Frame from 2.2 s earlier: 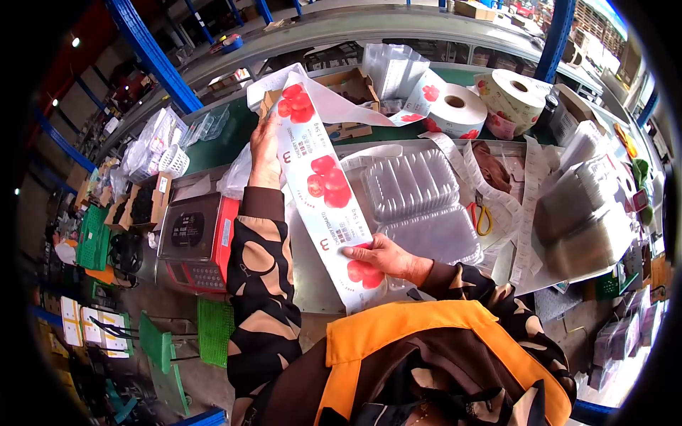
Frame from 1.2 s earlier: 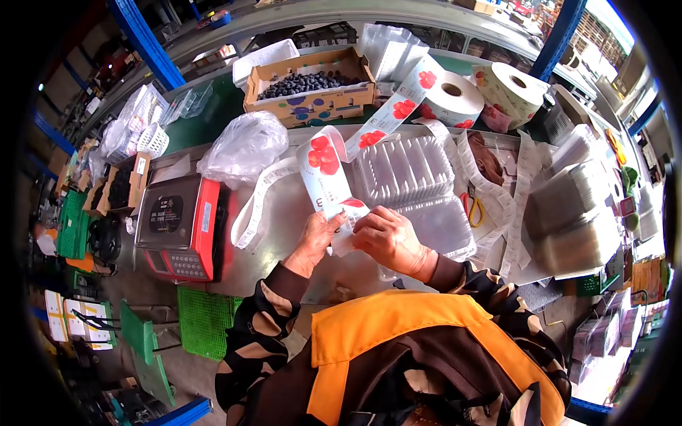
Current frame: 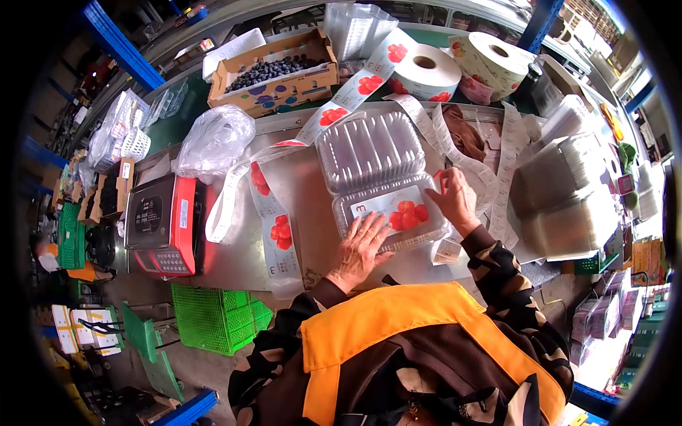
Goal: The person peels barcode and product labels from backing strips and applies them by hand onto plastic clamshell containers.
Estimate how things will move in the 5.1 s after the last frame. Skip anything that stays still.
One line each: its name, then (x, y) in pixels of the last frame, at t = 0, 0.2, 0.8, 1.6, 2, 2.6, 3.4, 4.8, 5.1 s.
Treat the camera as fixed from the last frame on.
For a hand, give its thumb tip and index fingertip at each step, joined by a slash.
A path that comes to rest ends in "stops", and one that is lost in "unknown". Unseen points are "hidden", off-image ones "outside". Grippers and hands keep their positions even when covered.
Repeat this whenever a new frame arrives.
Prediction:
white barcode label strip: (229, 194) (229, 194) (231, 198) (241, 202) (224, 192) (208, 242) (324, 207) (310, 229) (302, 241)
left hand: (392, 253)/(388, 226) (361, 248)/(364, 238) (216, 237)/(208, 231) (238, 245)/(233, 247) (202, 230)/(190, 227) (207, 314)/(192, 301) (248, 274)/(245, 263) (309, 196)/(303, 194) (301, 213)/(302, 208)
right hand: (430, 191)/(445, 177) (441, 187)/(448, 183) (379, 209)/(383, 205) (325, 255)/(323, 250) (315, 261)/(313, 255) (187, 178)/(175, 180) (324, 169)/(290, 156) (356, 240)/(316, 166) (319, 187)/(308, 198)

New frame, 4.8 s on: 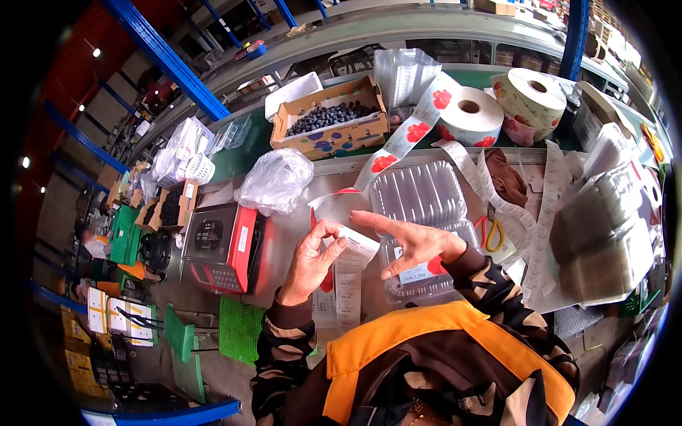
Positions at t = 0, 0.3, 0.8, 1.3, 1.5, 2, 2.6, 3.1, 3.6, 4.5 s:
white barcode label strip: (351, 266) (343, 275) (354, 269) (363, 263) (364, 267) (365, 286) (349, 290) (313, 271) (331, 241) (328, 243)
left hand: (348, 240)/(344, 237) (341, 252)/(343, 248) (349, 254)/(343, 248) (350, 247)/(344, 246) (348, 261)/(344, 260) (376, 264)/(363, 265) (328, 329)/(320, 334) (286, 305)/(279, 303) (311, 241)/(311, 238) (310, 205)/(282, 184)
right hand: (385, 279)/(356, 214) (357, 233)/(349, 240) (360, 248)/(361, 249) (365, 236)/(370, 248) (378, 228)/(387, 244) (369, 248)/(378, 249) (378, 201)/(349, 206) (337, 222)/(330, 208) (352, 275)/(343, 264) (350, 276)/(334, 235)

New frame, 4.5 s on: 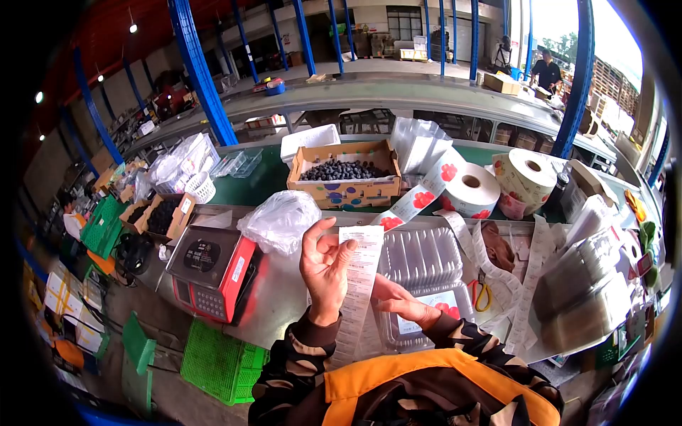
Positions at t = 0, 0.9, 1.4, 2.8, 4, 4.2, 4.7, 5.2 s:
white barcode label strip: (358, 282) (366, 224) (365, 232) (360, 243) (365, 249) (361, 254) (347, 251) (350, 251)
small white barcode sticker: hidden hidden hidden hidden (401, 290) (413, 285) (422, 259) (378, 264)
left hand: (355, 244)/(331, 220) (338, 310)/(351, 303) (340, 319)/(351, 313) (372, 268)/(375, 266) (385, 291)/(390, 282) (369, 286)/(371, 274) (359, 291)/(364, 275) (370, 309)/(374, 301)
right hand: (370, 316)/(355, 278) (412, 86)/(409, 88) (403, 103)/(400, 105) (432, 233)/(434, 236) (416, 297)/(416, 290) (419, 293)/(421, 288) (425, 254)/(438, 244) (458, 260)/(469, 247)

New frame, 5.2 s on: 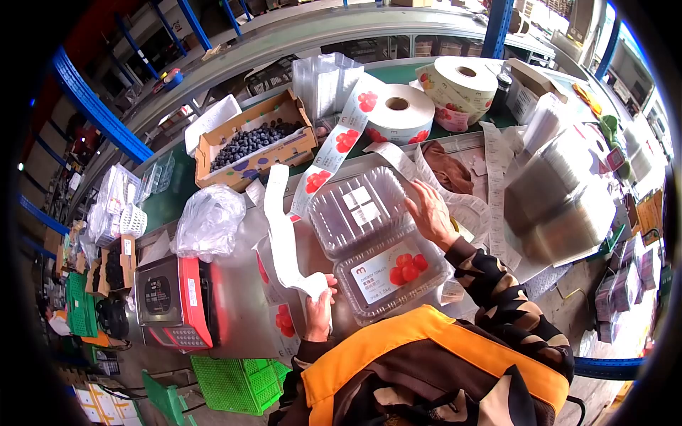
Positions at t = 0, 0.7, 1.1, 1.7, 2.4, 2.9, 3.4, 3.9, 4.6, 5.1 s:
white barcode label strip: (281, 234) (253, 242) (256, 245) (262, 289) (255, 285) (265, 283) (263, 272) (259, 271) (271, 266) (275, 264)
clear plastic clamshell container: (376, 243) (332, 260) (335, 260) (323, 257) (421, 197) (415, 203) stops
red fruit product label: (389, 273) (389, 273) (389, 273) (414, 246) (437, 219) (436, 225) stops
small white barcode sticker: (357, 197) (357, 197) (357, 197) (308, 220) (393, 171) (392, 183) stops
small white barcode sticker: (365, 214) (365, 214) (365, 214) (317, 235) (402, 183) (403, 193) stops
small white barcode sticker: hidden hidden hidden hidden hidden (304, 306) (311, 288) (310, 215) stops
left hand: (327, 289)/(328, 277) (289, 296)/(286, 288) (297, 286)/(296, 281) (322, 311)/(320, 304) (239, 283)/(256, 249) (275, 287)/(283, 272) (293, 287)/(297, 278) (277, 286)/(275, 278) (284, 283)/(289, 278) (289, 291)/(294, 283)
right hand: (405, 204)/(414, 184) (357, 315)/(336, 300) (362, 323)/(330, 316) (313, 276)/(308, 268) (464, 217)/(483, 210) (305, 304)/(300, 288) (315, 300)/(309, 298) (311, 215)/(317, 197) (300, 284)/(308, 282) (303, 276)/(311, 274)

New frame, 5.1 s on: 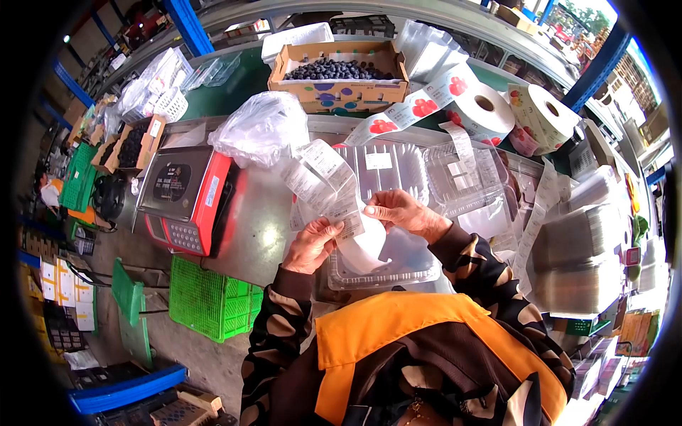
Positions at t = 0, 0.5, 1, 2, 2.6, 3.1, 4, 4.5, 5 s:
red fruit label strip: (375, 128) (375, 128) (375, 128) (375, 128) (332, 155) (322, 154) (333, 152) (320, 158) (329, 150)
white barcode label strip: (337, 190) (341, 190) (345, 187) (222, 200) (201, 262) (231, 192) (242, 181) (216, 188) (310, 237)
red fruit product label: (295, 254) (295, 254) (295, 254) (295, 254) (293, 263) (262, 238) (264, 224) (403, 239) (385, 244)
small white barcode sticker: (352, 225) (354, 237) (356, 230) (380, 180) stops
left hand: (337, 223)/(345, 218) (344, 232)/(355, 224) (344, 230)/(353, 218) (220, 228)/(225, 211) (200, 246)/(200, 247) (260, 193)/(252, 187) (269, 199)/(261, 187) (231, 192)/(227, 190) (338, 254)/(353, 244)
right hand: (367, 212)/(370, 215) (382, 239)/(377, 230) (384, 242)/(385, 238) (396, 191)/(404, 187) (289, 241)/(291, 251) (279, 223)/(293, 212) (275, 243)/(274, 237) (441, 241)/(444, 240) (419, 241)/(423, 237)

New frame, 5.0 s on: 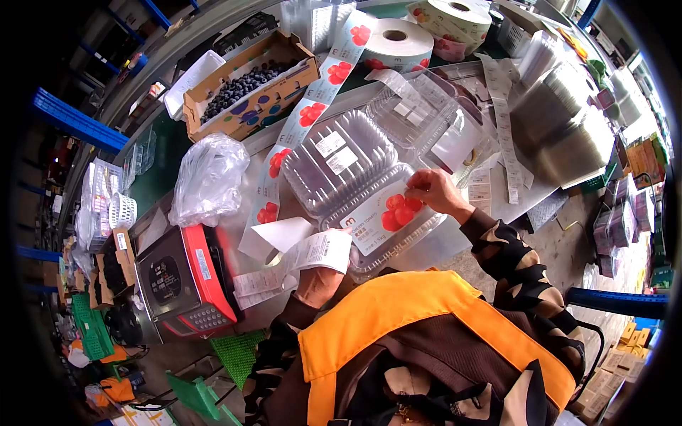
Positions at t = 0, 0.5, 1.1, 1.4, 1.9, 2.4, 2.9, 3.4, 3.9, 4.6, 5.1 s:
white barcode label strip: (311, 253) (287, 247) (261, 232) (297, 269) (261, 231) (286, 211) (272, 220) (278, 227) (280, 221) (288, 236) (284, 235)
clear plastic clamshell container: (359, 190) (359, 190) (360, 187) (360, 181) (440, 93) (427, 127) stops
red fruit product label: (382, 216) (383, 217) (377, 202) (386, 180) (459, 116) (445, 153) stops
small white barcode sticker: (330, 144) (330, 144) (330, 144) (331, 144) (386, 75) (400, 110) stops
small white barcode sticker: (342, 160) (342, 160) (342, 160) (341, 159) (400, 85) (411, 120) stops
small white barcode sticker: hidden hidden hidden hidden hidden hidden (302, 219) (319, 159) (321, 156) (326, 150) (326, 150)
left hand: (345, 252)/(353, 235) (325, 245)/(327, 241) (307, 217)/(307, 219) (347, 248)/(345, 237) (300, 221)/(301, 213) (265, 199)/(281, 172) (275, 221)/(278, 210) (265, 228)/(262, 220) (284, 224)/(276, 219) (272, 230)/(291, 221) (258, 238)/(287, 226)
right hand: (410, 194)/(411, 188) (408, 215)/(412, 200) (388, 243)/(358, 234) (333, 217)/(332, 212) (495, 98)/(496, 94) (429, 120)/(429, 112) (304, 229)/(289, 208) (321, 150)/(322, 151) (304, 174)/(306, 159) (299, 243)/(302, 236) (296, 238)/(298, 241)

